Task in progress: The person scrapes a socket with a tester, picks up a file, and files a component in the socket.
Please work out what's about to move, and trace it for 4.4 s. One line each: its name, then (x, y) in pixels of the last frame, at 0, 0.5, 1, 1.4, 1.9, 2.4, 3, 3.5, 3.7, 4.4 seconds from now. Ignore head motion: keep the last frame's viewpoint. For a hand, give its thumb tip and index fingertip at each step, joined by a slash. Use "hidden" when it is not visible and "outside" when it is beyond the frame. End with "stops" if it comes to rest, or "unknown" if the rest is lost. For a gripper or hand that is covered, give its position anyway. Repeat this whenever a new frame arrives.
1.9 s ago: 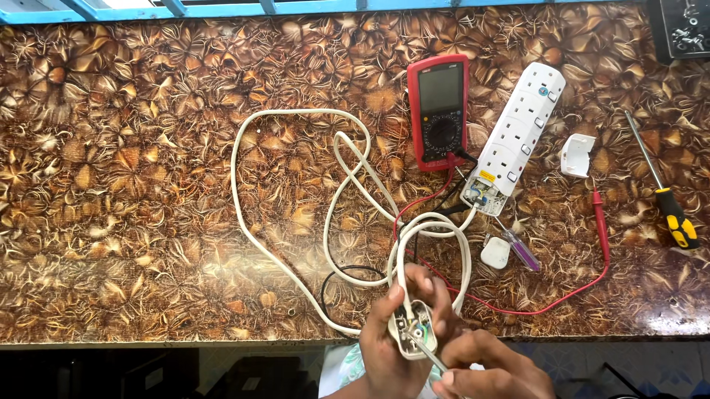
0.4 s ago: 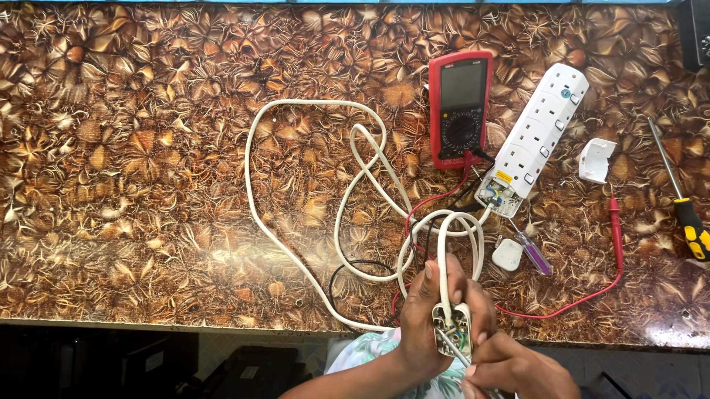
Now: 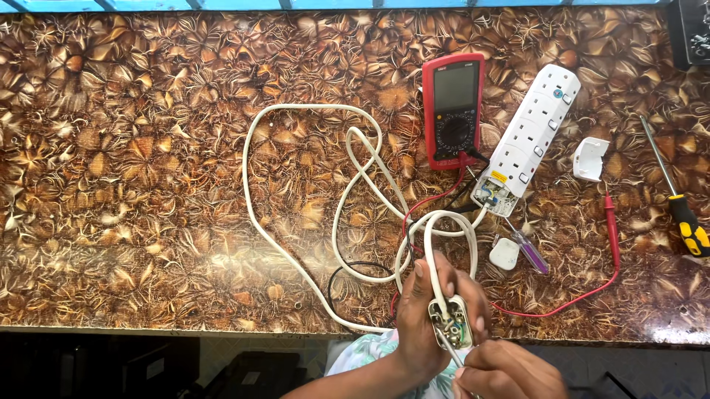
opened white plug with cord: (449, 323) (447, 321) (448, 324) (442, 323) (443, 326) (442, 329) (442, 327) (439, 325) (438, 326) (438, 332)
left hand: (422, 263)/(450, 294) (420, 261)/(449, 293) (426, 262)/(451, 297) (421, 259)/(448, 297) (423, 260)/(448, 300) (422, 264)/(447, 304) (425, 262)/(448, 301) (422, 260)/(445, 301) (421, 260)/(443, 300) (431, 266)/(446, 309)

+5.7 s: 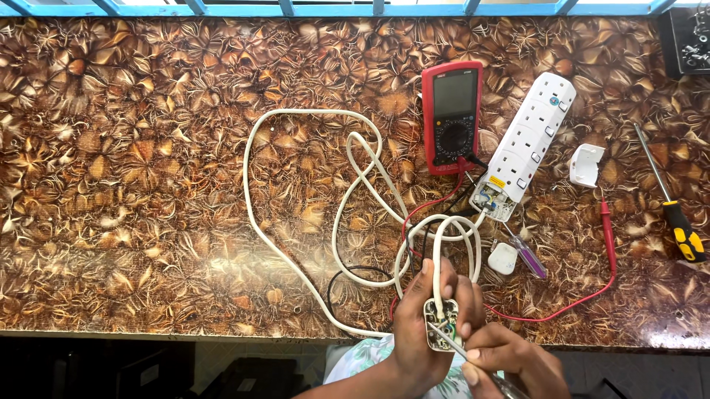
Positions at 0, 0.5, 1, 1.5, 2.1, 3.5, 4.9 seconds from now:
clear-handled tester screwdriver: (486, 372) (486, 367) (481, 369) (477, 365) (478, 363) (477, 366) (521, 352)
left hand: (429, 262)/(449, 300) (427, 258)/(447, 296) (428, 261)/(447, 299) (429, 259)/(448, 294) (432, 258)/(450, 293) (431, 261)/(449, 295) (451, 273)/(456, 310)
right hand: (462, 362)/(472, 363) (464, 358)/(472, 353) (461, 363)/(469, 361) (457, 355)/(465, 356) (455, 357)/(465, 356) (452, 365)/(461, 365) (506, 369)/(522, 347)

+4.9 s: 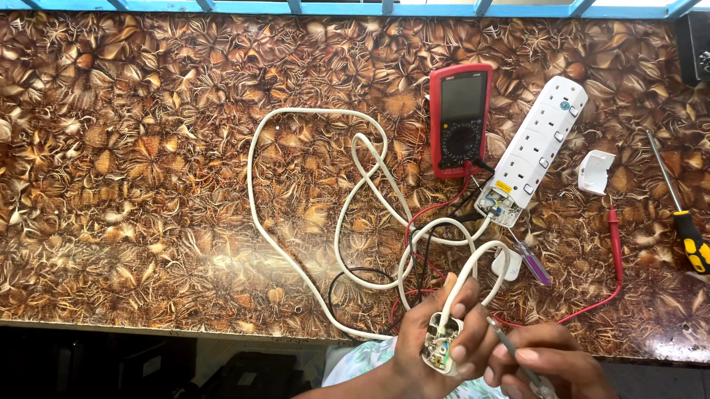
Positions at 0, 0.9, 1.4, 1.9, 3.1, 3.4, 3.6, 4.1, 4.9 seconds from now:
opened white plug with cord: (442, 342) (457, 358) (454, 348) (455, 346) (457, 340) (456, 343) (457, 341) stops
clear-handled tester screwdriver: (524, 364) (526, 371) (487, 376) (486, 375) (492, 372) (489, 376) (490, 377) (488, 380) (495, 373)
left hand: (455, 279)/(459, 318) (468, 288)/(493, 308) (456, 281)/(471, 312) (453, 279)/(471, 310) (453, 275)/(470, 305) stops
right hand: (508, 380)/(525, 358) (467, 366)/(465, 349) (456, 353)/(460, 354) (460, 357)/(463, 352) (463, 351)/(468, 348) (462, 357)/(469, 352) (462, 354)/(468, 352) (459, 355)/(466, 354) (463, 349)/(469, 349)

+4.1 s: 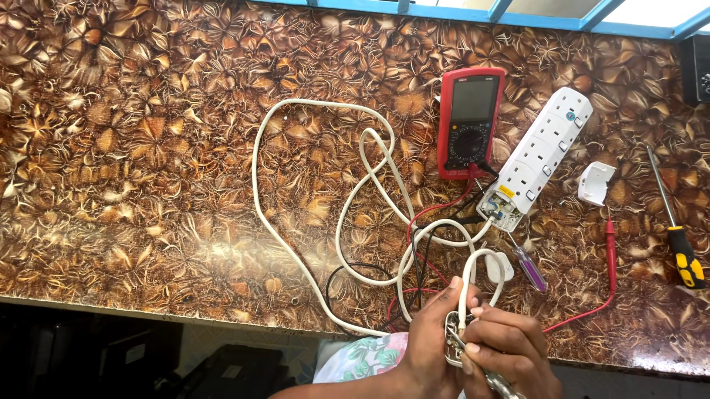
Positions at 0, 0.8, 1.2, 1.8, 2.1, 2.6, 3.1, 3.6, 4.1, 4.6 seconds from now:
clear-handled tester screwdriver: (491, 378) (499, 372) (500, 365) (504, 369) (503, 371) (505, 370) (500, 369) (506, 370) (506, 372) (505, 375)
left hand: (458, 277)/(471, 304) (460, 275)/(470, 302) (458, 273)/(469, 298) (459, 275)/(469, 302) (461, 277)/(469, 303) (460, 277)/(469, 304) (459, 274)/(469, 304) (462, 275)/(472, 303) (468, 277)/(475, 307) (485, 288)/(489, 320)
right hand: (463, 353)/(471, 351) (468, 346)/(474, 347) (467, 339)/(472, 338) (472, 351)/(476, 345) (471, 350)/(475, 344) (471, 351)/(477, 345) (473, 359)/(469, 347) (477, 361)/(475, 345) (476, 363)/(475, 350) (482, 358)/(519, 366)

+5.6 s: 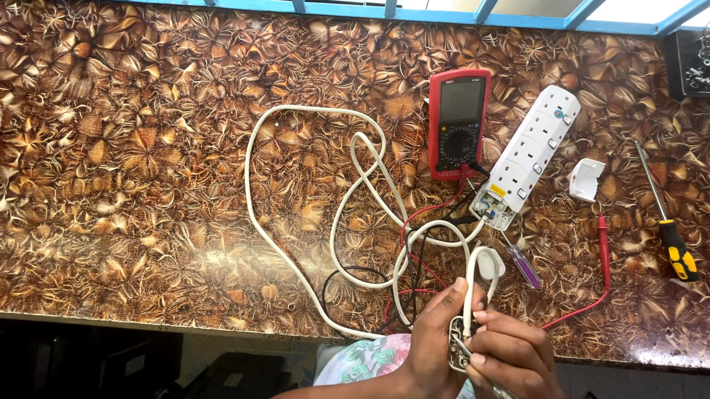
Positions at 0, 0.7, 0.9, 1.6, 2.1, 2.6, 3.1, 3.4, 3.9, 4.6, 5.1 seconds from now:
clear-handled tester screwdriver: (487, 377) (491, 376) (481, 373) (480, 374) (478, 374) (479, 376) (475, 374) (499, 373) (518, 371) (503, 377) (481, 371)
left hand: (460, 280)/(476, 311) (454, 276)/(468, 302) (452, 275)/(465, 300) (454, 277)/(466, 302) (452, 277)/(465, 304) (455, 278)/(468, 305) (452, 276)/(468, 304) (475, 283)/(481, 314) (478, 291)/(481, 321) (477, 293)/(475, 325) (457, 282)/(471, 316)
right hand: (470, 371)/(478, 355) (465, 361)/(469, 348) (458, 360)/(463, 348) (458, 362)/(466, 350) (461, 364)/(464, 350) (467, 371)/(469, 352) (464, 364)/(462, 348) (481, 323)/(508, 357) (480, 352)/(522, 364) (477, 319)/(499, 358) (475, 381)/(485, 366)

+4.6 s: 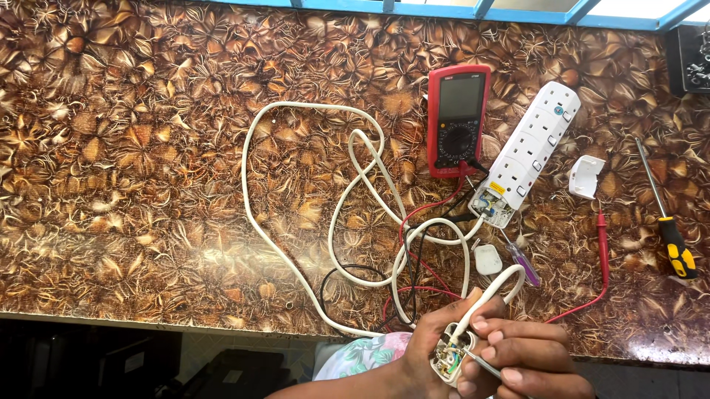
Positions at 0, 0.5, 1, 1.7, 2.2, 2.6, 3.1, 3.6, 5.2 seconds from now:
opened white plug with cord: (453, 354) (457, 352) (456, 343) (456, 343) (454, 341) (453, 339) (453, 340) (458, 343) outside
clear-handled tester screwdriver: (506, 380) (483, 373) (477, 374) (478, 377) (478, 378) (481, 377) (480, 376) (488, 376) hidden
left hand: (479, 293)/(476, 325) (458, 281)/(472, 316) (450, 277)/(468, 307) (451, 279)/(466, 309) (451, 276)/(465, 308) (451, 276)/(466, 308) (453, 276)/(467, 310) (465, 279)/(474, 310) outside
right hand: (479, 321)/(502, 361) (477, 383)/(487, 368) (463, 373)/(471, 363) (461, 374)/(467, 366) (463, 375)/(469, 365) (464, 372)/(472, 359) (461, 373)/(469, 359) (466, 370)/(476, 358) outside

